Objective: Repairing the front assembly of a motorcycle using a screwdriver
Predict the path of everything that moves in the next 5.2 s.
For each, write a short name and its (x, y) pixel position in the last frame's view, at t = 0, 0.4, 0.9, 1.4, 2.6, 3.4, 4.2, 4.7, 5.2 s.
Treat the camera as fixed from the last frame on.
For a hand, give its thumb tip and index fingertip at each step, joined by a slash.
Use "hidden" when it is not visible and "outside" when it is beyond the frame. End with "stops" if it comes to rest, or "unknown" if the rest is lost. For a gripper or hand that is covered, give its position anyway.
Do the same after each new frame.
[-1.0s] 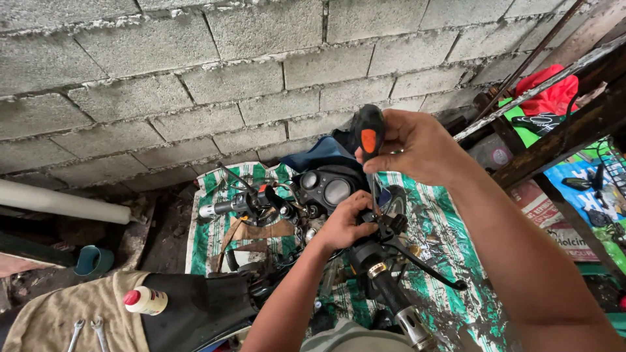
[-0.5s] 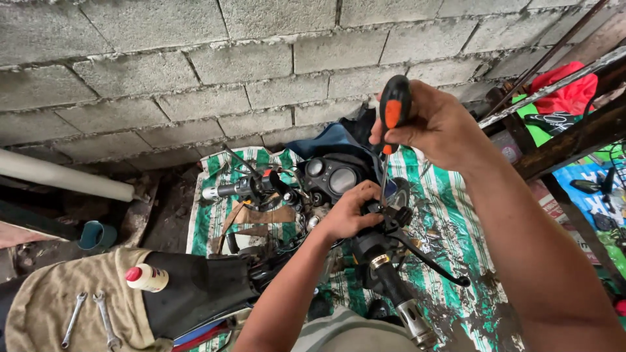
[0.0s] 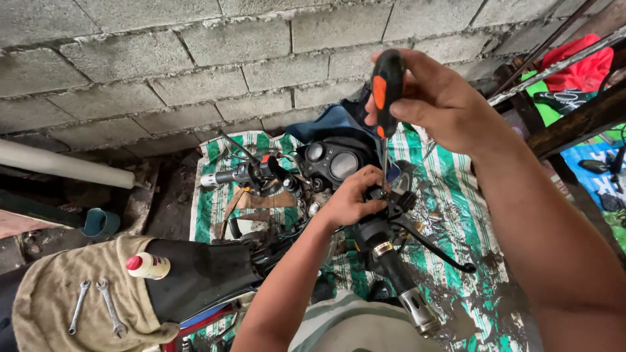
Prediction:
black and orange screwdriver: (385, 115) (394, 116) (389, 120) (387, 124) (396, 114) (378, 104) (369, 104) (364, 109) (366, 113)
left hand: (386, 204)/(387, 190) (386, 204)/(385, 190) (385, 204)/(386, 191) (388, 204)/(386, 191) (385, 208)/(384, 180) (368, 178)/(380, 177) (383, 208)/(378, 166) (384, 209)/(375, 171) (384, 207)/(378, 174)
right hand: (394, 112)/(374, 70) (387, 117)/(392, 84) (379, 87)/(375, 82) (370, 68)/(372, 87) (370, 49)/(378, 69) (364, 41)/(370, 46) (358, 54)/(363, 67) (364, 63)/(344, 63) (338, 64)/(360, 73)

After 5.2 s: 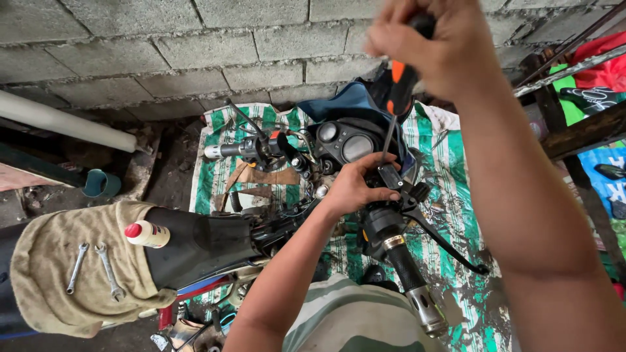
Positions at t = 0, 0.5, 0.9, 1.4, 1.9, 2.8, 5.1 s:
black and orange screwdriver: (399, 94) (390, 95) (393, 93) (395, 90) (403, 98) (403, 92) (78, 255)
left hand: (397, 198)/(394, 162) (398, 197)/(395, 164) (396, 198)/(393, 163) (396, 198)/(393, 165) (397, 198)/(393, 165) (397, 199)/(394, 164) (67, 300)/(71, 298)
right hand: (374, 33)/(399, 46) (369, 8)/(376, 33) (381, 19)/(387, 54) (384, 33)/(385, 49) (399, 35)/(389, 57) (389, 21)/(399, 53) (346, 329)/(335, 292)

